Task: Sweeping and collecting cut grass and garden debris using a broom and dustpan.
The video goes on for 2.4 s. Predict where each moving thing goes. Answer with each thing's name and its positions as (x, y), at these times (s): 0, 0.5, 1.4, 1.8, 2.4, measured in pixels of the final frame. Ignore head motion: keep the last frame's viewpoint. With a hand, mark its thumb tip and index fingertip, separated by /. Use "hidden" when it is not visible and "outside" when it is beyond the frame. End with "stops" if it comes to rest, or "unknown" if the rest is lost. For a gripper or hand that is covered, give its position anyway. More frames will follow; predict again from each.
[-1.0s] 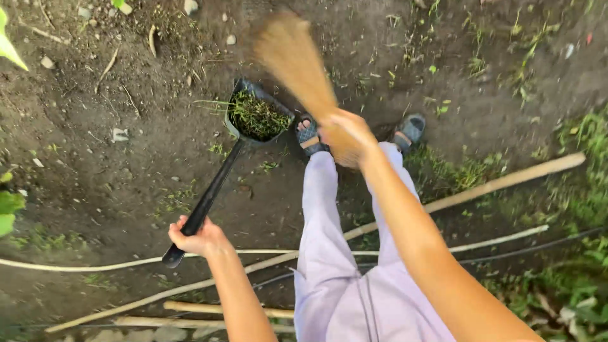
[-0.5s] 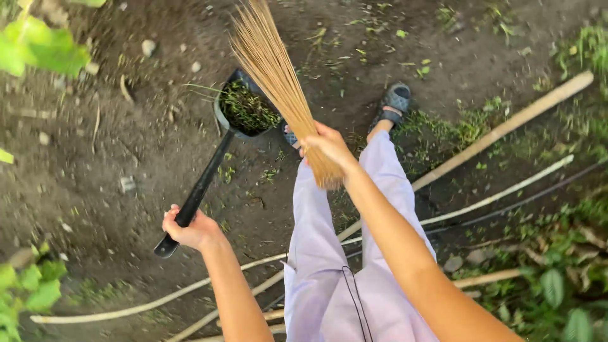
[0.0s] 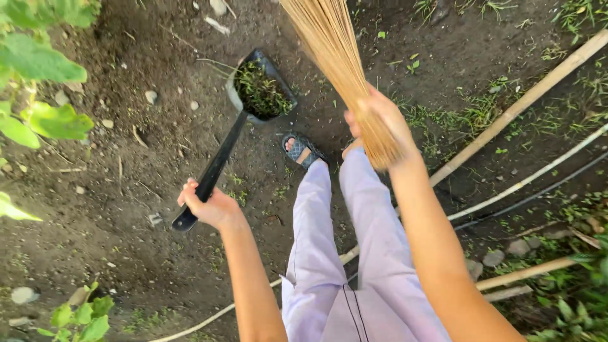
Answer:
straw stick broom: (344, 68) (379, 110) (410, 116) (344, 129) (314, 145)
black long-handled dustpan: (244, 116) (271, 95) (290, 104) (280, 109) (270, 118)
pile of cut grass: (259, 91) (290, 71) (304, 78) (282, 80) (263, 84)
left hand: (186, 188)/(187, 195) (214, 152)/(214, 158) (248, 153)/(249, 164) (256, 157)/(242, 159) (266, 151)/(260, 156)
right hand: (359, 102)/(348, 81) (406, 158)/(395, 150) (414, 180)/(423, 145) (374, 188)/(374, 151) (336, 201)/(334, 166)

